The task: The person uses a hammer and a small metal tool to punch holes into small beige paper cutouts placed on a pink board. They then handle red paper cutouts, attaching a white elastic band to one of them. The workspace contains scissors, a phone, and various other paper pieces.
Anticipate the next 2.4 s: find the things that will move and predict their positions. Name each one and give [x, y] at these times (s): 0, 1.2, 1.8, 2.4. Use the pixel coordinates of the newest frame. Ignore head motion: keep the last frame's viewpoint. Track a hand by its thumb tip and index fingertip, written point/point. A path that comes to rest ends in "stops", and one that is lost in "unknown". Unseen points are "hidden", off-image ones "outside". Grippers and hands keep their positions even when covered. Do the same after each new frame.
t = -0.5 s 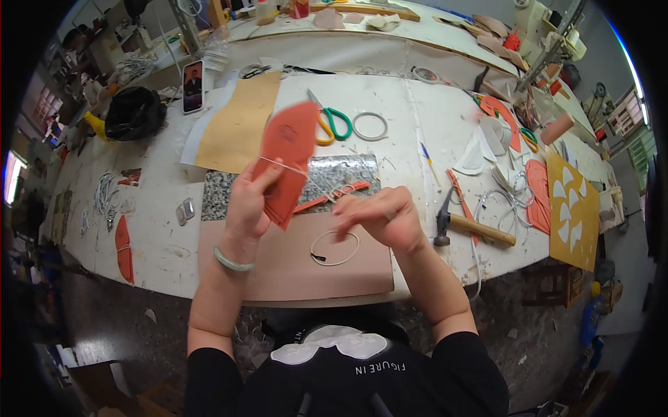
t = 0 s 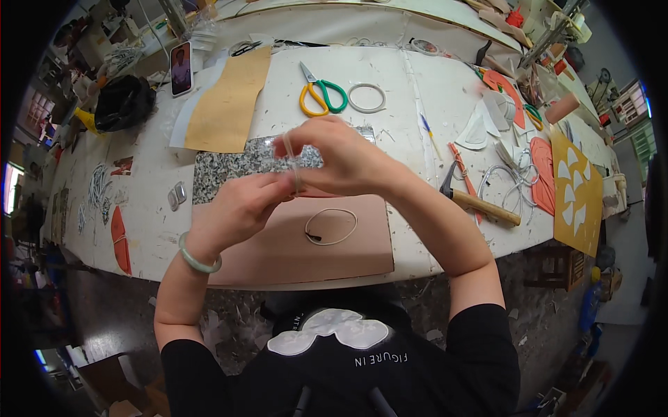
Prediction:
bundle of narrow red strips tied with white elastic: hidden [288, 169] [288, 177] [175, 229]
thin elastic band: [291, 162] [426, 139] [404, 146] [404, 146]
left hand: [277, 192]/[288, 178] [268, 200]/[284, 200] [282, 209]/[301, 207] [208, 242]/[220, 226]
right hand: [294, 189]/[283, 138] [424, 138]/[422, 123] [294, 182]/[284, 181] [215, 239]/[218, 225]

